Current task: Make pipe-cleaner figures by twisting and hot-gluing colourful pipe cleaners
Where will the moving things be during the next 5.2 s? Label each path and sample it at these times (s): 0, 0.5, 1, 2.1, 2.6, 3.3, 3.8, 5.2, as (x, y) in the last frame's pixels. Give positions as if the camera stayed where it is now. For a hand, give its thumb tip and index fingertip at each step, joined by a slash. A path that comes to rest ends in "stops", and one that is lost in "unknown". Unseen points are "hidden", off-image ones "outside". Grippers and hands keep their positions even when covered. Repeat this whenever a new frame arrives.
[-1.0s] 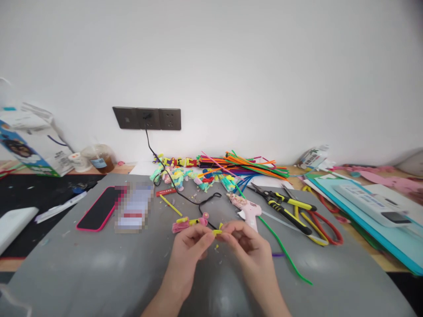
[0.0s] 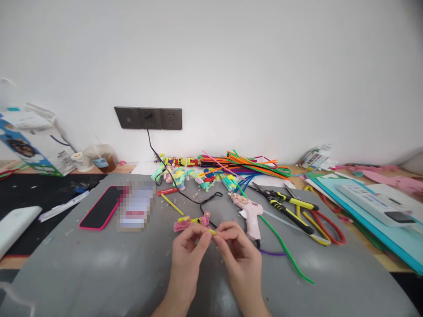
folded yellow pipe-cleaner piece: (213, 232) (218, 259) (213, 243) (223, 227) (223, 227) (225, 227) (235, 217) (231, 290)
tiny yellow pipe-cleaner piece: hidden hidden hidden (222, 262) (221, 255) (228, 250) stops
left hand: (212, 230)/(211, 242) (220, 257)/(217, 265) (217, 242)/(211, 253) (223, 256)/(215, 273) (221, 253)/(215, 270) (218, 223)/(218, 226) (231, 220)/(236, 215) (224, 286)/(233, 297)
right hand: (218, 234)/(218, 241) (217, 250)/(214, 259) (219, 238)/(216, 244) (224, 267)/(225, 268) (225, 262)/(223, 271) (233, 248)/(229, 251) (261, 238)/(254, 232) (226, 286)/(226, 290)

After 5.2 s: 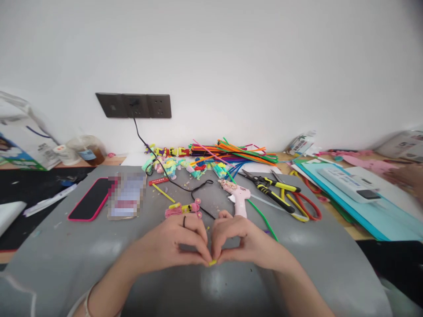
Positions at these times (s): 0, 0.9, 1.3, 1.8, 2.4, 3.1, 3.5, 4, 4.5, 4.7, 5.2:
pink hot glue gun: (239, 195) (239, 195) (239, 195) (239, 195) (239, 195) (239, 195) (239, 195) (240, 195) (237, 190) (246, 176) (240, 185)
folded yellow pipe-cleaner piece: (212, 262) (204, 226) (204, 231) (203, 225) (206, 227) (209, 225) (208, 227) (193, 214) (193, 205) (194, 203) (197, 199)
left hand: (209, 261)/(217, 269) (206, 236)/(198, 224) (204, 233)/(206, 232) (196, 223)/(199, 230) (209, 237)/(206, 228) (199, 232)/(204, 235) (198, 231)/(202, 235) (190, 219)/(189, 221) (188, 208)/(189, 211) (189, 205)/(190, 209) (191, 203)/(192, 205)
right hand: (211, 260)/(211, 264) (208, 227)/(211, 231) (207, 231)/(210, 235) (207, 224)/(211, 234) (213, 222)/(211, 227) (209, 226)/(209, 233) (219, 218)/(219, 228) (236, 207)/(244, 211) (234, 196)/(241, 209) (236, 188)/(239, 187) (239, 192)/(231, 197)

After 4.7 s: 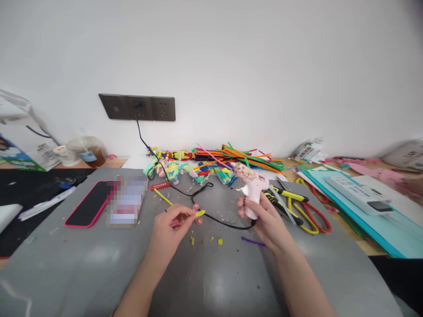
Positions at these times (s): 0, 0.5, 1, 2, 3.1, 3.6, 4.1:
pink hot glue gun: (254, 185) (248, 194) (252, 211) (255, 212) (236, 216) stops
folded yellow pipe-cleaner piece: (200, 213) (201, 209) (204, 204) (198, 202) (195, 217) (190, 228) (191, 229)
tiny yellow pipe-cleaner piece: (220, 241) (220, 241) (220, 241) (220, 241) (220, 241) (220, 241) (213, 251)
left hand: (193, 214)/(194, 219) (194, 211)/(196, 214) (194, 206)/(194, 205) (189, 205)/(192, 209) (186, 218)/(184, 220) (180, 228)/(179, 231) (181, 230)/(180, 232)
right hand: (244, 198)/(246, 196) (247, 203)/(237, 206) (244, 222)/(255, 248) (240, 223)/(249, 243) (237, 244)/(236, 250) (227, 249)/(220, 252) (219, 247)/(218, 250)

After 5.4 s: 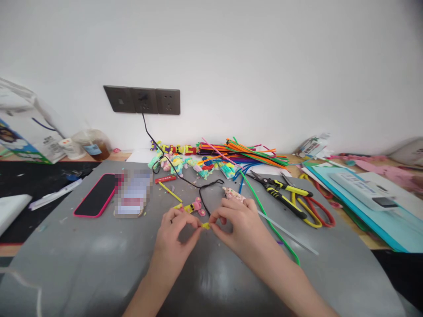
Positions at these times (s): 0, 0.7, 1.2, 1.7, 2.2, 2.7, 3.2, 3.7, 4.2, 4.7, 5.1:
pink hot glue gun: (243, 202) (243, 202) (255, 204) (246, 195) (238, 193) (207, 203) (204, 202) (215, 206) (215, 208) (246, 199) (240, 198)
pink and yellow pipe-cleaner figure: (189, 209) (189, 209) (189, 209) (185, 210) (183, 207) (177, 209) (176, 210) (180, 208) (181, 208) stops
folded yellow pipe-cleaner piece: (206, 225) (200, 240) (204, 238) stops
tiny yellow pipe-cleaner piece: (208, 225) (203, 239) stops
left hand: (195, 225)/(196, 230) (191, 239)/(184, 244) (191, 236)/(191, 240) (172, 225)/(171, 210) (171, 218)/(173, 211) (173, 218)/(173, 213) (173, 219)/(173, 214) (173, 218)/(173, 214) (173, 218)/(173, 215) (173, 218)/(173, 214) (169, 217)/(169, 214)
right hand: (215, 220)/(213, 227) (246, 230)/(236, 229) (243, 223)/(239, 222) (247, 219)/(255, 212) (244, 206)/(225, 215) (208, 213)/(209, 228) (204, 212)/(207, 228) (214, 216)/(224, 232) (213, 217)/(221, 234) (242, 207)/(234, 217) (235, 203)/(238, 215)

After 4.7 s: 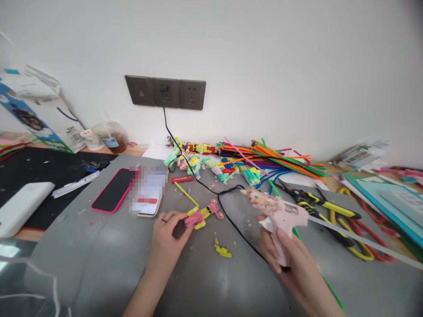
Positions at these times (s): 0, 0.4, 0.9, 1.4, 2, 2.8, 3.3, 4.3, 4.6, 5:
pink hot glue gun: (283, 217) (272, 212) (279, 224) stops
folded yellow pipe-cleaner piece: (223, 251) (223, 251) (223, 251) (223, 251) (221, 250) (222, 244) (208, 220) (200, 218) stops
left hand: (189, 222)/(189, 218) (186, 222)/(185, 218) (187, 223)/(186, 219) (186, 225)/(185, 219) (186, 224)/(186, 219) (195, 231)/(190, 209) (193, 223)/(193, 213) (196, 224)/(194, 214) stops
right hand: (277, 225)/(264, 234) (267, 219)/(268, 232) (278, 241)/(263, 236) (247, 260)/(244, 262) (233, 254)/(229, 258) (232, 248)/(229, 255) (215, 228)/(213, 231) (207, 224)/(205, 229) stops

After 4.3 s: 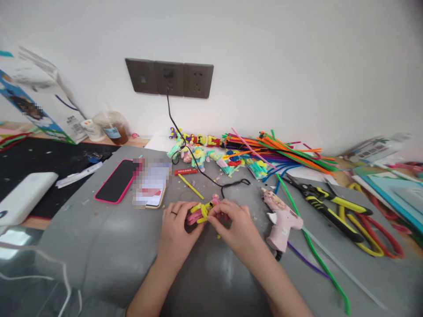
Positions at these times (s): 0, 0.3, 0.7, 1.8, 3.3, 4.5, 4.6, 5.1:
pink and yellow pipe-cleaner figure: (204, 210) (203, 211) (203, 211) (204, 212) (205, 213) (205, 211) (204, 210) (179, 203)
folded yellow pipe-cleaner piece: (204, 210) (203, 211) (203, 211) (204, 212) (203, 214) (200, 211) (199, 211) (170, 210)
left hand: (200, 217)/(198, 206) (200, 217)/(198, 207) (202, 218)/(199, 208) (202, 219)/(199, 209) (200, 217)/(198, 210) (195, 216)/(196, 207) (195, 215)/(196, 207) (179, 210)/(173, 204)
right hand: (212, 216)/(210, 222) (211, 217)/(209, 222) (211, 216)/(210, 222) (209, 215)/(210, 213) (208, 217)/(209, 217) (326, 259)/(318, 247) (340, 262)/(331, 249) (372, 256)/(366, 275)

